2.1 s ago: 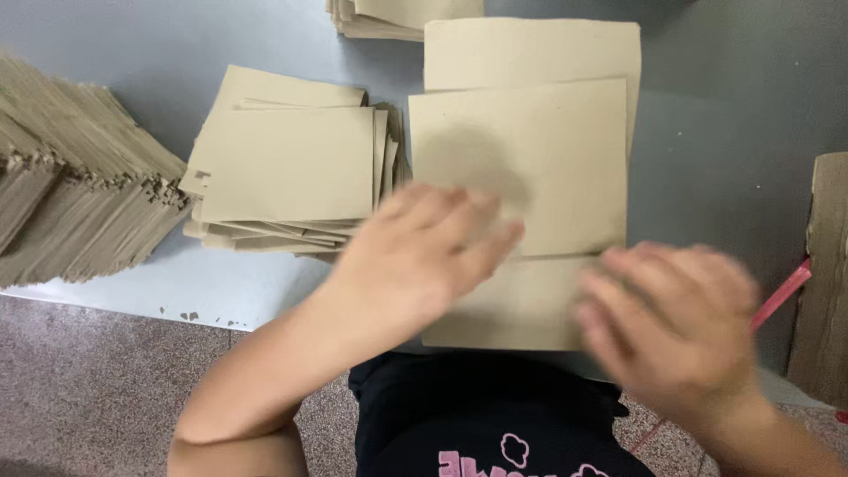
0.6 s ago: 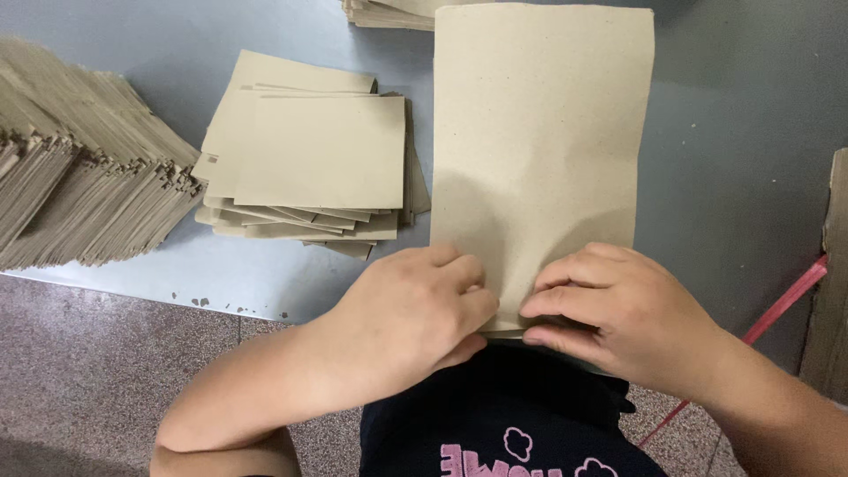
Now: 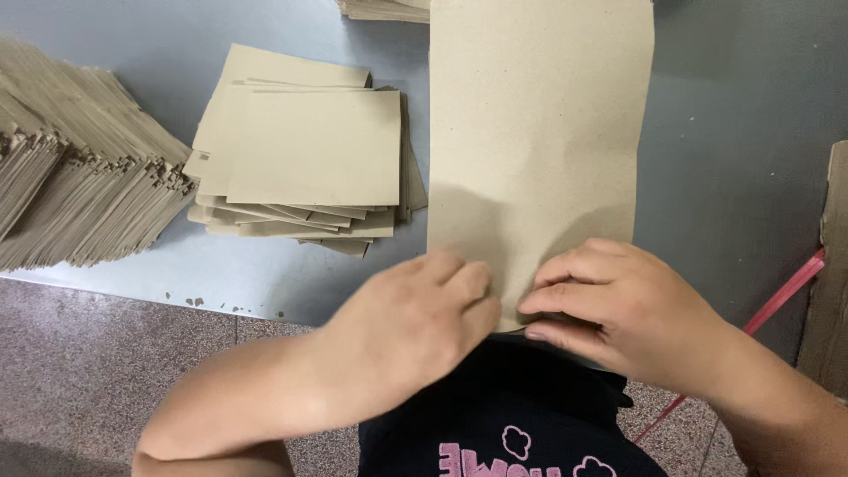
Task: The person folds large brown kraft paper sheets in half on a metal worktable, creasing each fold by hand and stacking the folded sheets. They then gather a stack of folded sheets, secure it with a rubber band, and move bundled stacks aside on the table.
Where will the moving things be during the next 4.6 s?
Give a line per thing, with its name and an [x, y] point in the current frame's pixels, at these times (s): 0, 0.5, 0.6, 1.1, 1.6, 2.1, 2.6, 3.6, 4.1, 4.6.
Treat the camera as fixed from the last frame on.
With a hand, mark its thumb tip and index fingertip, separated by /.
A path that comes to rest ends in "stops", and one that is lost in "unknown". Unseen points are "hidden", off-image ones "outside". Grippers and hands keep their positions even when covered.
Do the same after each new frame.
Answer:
brown kraft paper sheet: [535, 159] [539, 228] [545, 224] [542, 154] [548, 151] [550, 154] [310, 158] [311, 145] stops
brown kraft paper sheet: hidden hidden hidden [526, 293] [526, 293] [526, 293] [526, 293] [536, 159] [540, 159] [532, 102]
left hand: [456, 337]/[478, 309] [466, 261]/[492, 250] [467, 267]/[493, 253] [468, 178]/[415, 64] [491, 224]/[471, 160] [484, 243]/[506, 193] [290, 210]/[294, 197] [472, 340]/[475, 303] [463, 223]/[496, 200] [453, 163]/[473, 143]
right hand: [541, 339]/[530, 313] [620, 337]/[581, 259] [620, 294]/[601, 254] [625, 204]/[694, 127] [549, 247]/[549, 230] [609, 322]/[634, 257] [539, 354]/[526, 305] [554, 335]/[535, 299] [597, 274]/[582, 221] [607, 132]/[672, 64]

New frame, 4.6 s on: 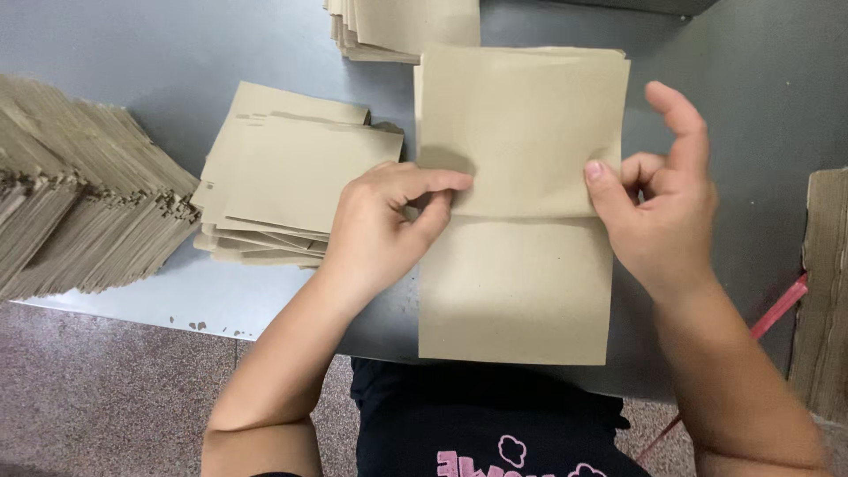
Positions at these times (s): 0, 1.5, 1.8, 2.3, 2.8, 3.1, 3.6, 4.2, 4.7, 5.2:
brown kraft paper sheet: [522, 135] [525, 138] [545, 102] [332, 184] hidden hidden hidden hidden hidden hidden
loose pile of folded kraft sheets: [297, 175] [297, 175] [297, 175] [314, 165] [316, 170] [276, 166] [541, 78] [602, 150] [601, 212] [595, 209]
left hand: [448, 193]/[466, 175] [458, 211]/[431, 163] [391, 266]/[366, 240] [303, 250]/[330, 231] [329, 193]/[317, 181] [329, 241]/[303, 212] [495, 267]/[233, 50] [538, 293]/[349, 66] [532, 297]/[347, 85] [530, 280]/[450, 141]
right hand: [595, 163]/[653, 100] [564, 251]/[556, 217] [610, 214]/[590, 192] [371, 259]/[374, 243] [366, 211]/[341, 137] [328, 171]/[263, 20] [596, 180]/[617, 23] [616, 226]/[732, 24] [498, 371]/[507, 184] [597, 250]/[639, 120]

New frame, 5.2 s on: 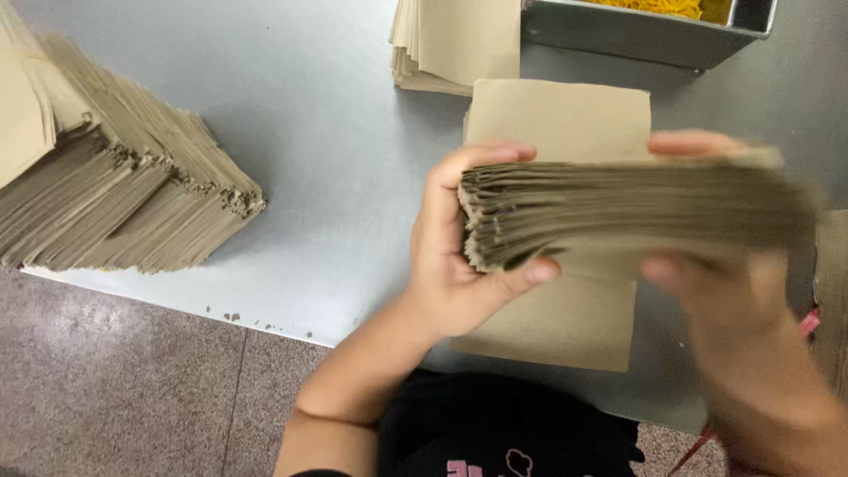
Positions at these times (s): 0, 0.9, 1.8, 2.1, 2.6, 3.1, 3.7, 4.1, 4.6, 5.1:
loose pile of folded kraft sheets: [629, 215] [692, 168] [584, 205] [602, 237] [470, 24] [458, 16] hidden hidden hidden hidden
thick stack of folded kraft sheets: [457, 42] [457, 42] [457, 42] [457, 42] [457, 42] [457, 42] [458, 1] [454, 14] [331, 141] [347, 204]
left hand: [562, 284]/[498, 153] [519, 233]/[500, 221] [507, 255]/[458, 171] [528, 276]/[478, 195] [449, 25]/outside outside/[397, 1] outside outside [302, 220]/[209, 142] [392, 275]/[256, 244]
right hand: [623, 264]/[664, 148] [467, 205]/[534, 239] [598, 281]/[707, 54] [636, 275]/[688, 211] [578, 241]/[597, 189] [562, 208]/[559, 184] [441, 63]/[441, 89] [449, 69]/[444, 78] [421, 193]/[374, 98] [390, 240]/[343, 97]

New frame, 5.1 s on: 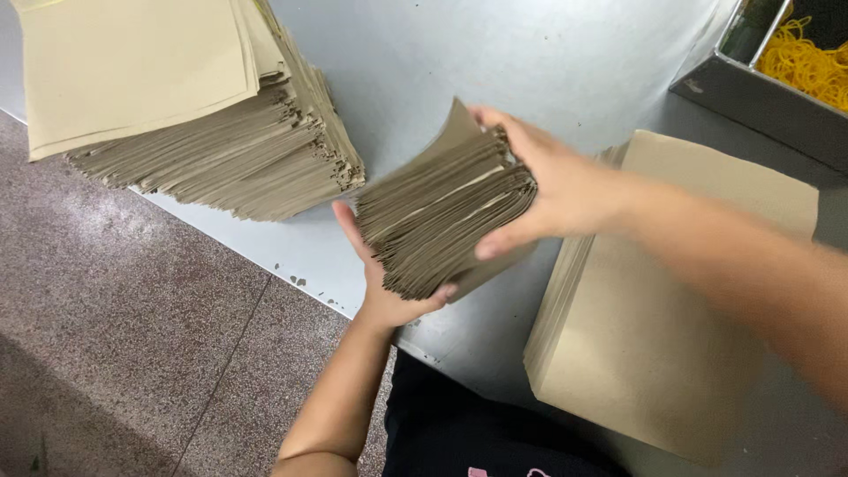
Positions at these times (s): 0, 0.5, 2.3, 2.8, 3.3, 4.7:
thick stack of folded kraft sheets: [447, 205] [461, 218] [410, 267] [404, 279] [397, 309] [459, 338]
left hand: [452, 282]/[332, 212] [444, 271]/[363, 197] [376, 300]/[386, 240] [364, 304]/[390, 256] [335, 332]/[384, 252] [409, 373]/[449, 285]
right hand: [480, 255]/[472, 97] [514, 257]/[484, 157] [777, 8]/outside outside/[788, 0] [747, 22]/[754, 23] [467, 212]/[460, 229]

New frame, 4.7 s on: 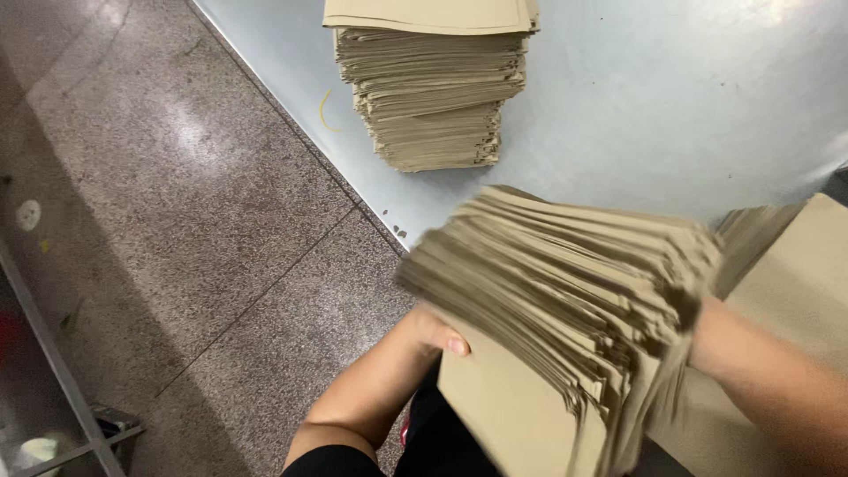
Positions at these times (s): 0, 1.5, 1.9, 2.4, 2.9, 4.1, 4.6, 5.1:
thick stack of folded kraft sheets: [556, 331] [558, 378] [511, 389] [465, 325] [470, 299] [592, 158] [561, 100] [560, 110]
yellow rubber band: hidden [536, 216] [524, 281] [509, 359] [473, 334] [581, 159] [560, 79] [555, 82]
left hand: [472, 353]/[532, 287] [435, 371]/[498, 299] [499, 364]/[516, 273] [407, 381]/[406, 246] [423, 301]/[444, 249] [558, 188]/[515, 126] [445, 113]/[473, 21] [439, 176]/[440, 164]
right hand: [583, 223]/[568, 237] [639, 136]/[577, 148] [558, 369]/[566, 338] [591, 264]/[613, 269] [572, 429]/[565, 374] [614, 152]/[630, 143] [573, 46]/[602, 39] [547, 63]/[554, 90]

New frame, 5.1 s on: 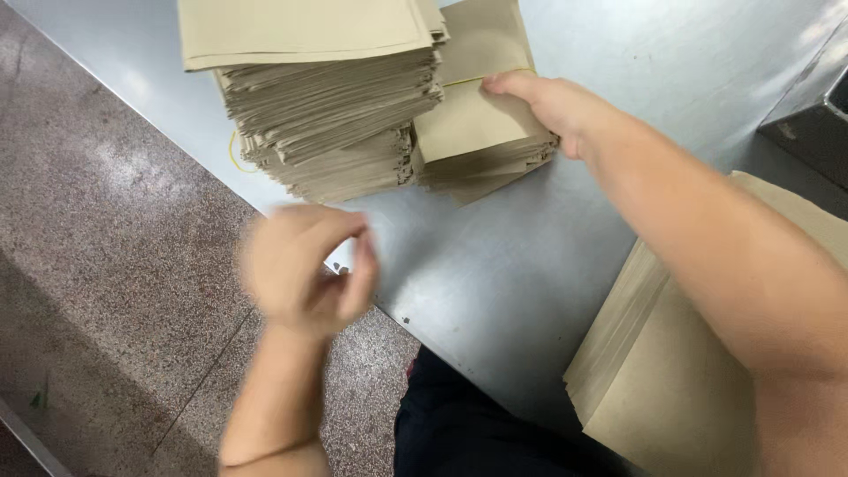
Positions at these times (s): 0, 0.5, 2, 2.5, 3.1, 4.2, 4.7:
thick stack of folded kraft sheets: [482, 106] [522, 170] [481, 92] stops
yellow rubber band: [470, 80] [537, 236] [483, 75] [491, 72] stops
tall stack of bundled kraft sheets: [322, 93] [322, 93] [322, 93] [307, 83] [287, 82] stops
brown kraft paper sheet: hidden hidden hidden hidden [707, 326] [683, 308] [688, 313]
left hand: [366, 207]/[364, 196] [497, 236]/[452, 164] [142, 23]/outside [167, 65]/[215, 34] [587, 441]/[604, 420] [576, 449]/[620, 404] [588, 414]/[617, 396]
right hand: [456, 64]/[475, 84] [573, 235]/[561, 142] [458, 72]/outside [370, 102]/outside outside/[672, 443] outside/[640, 444] outside/[658, 462]

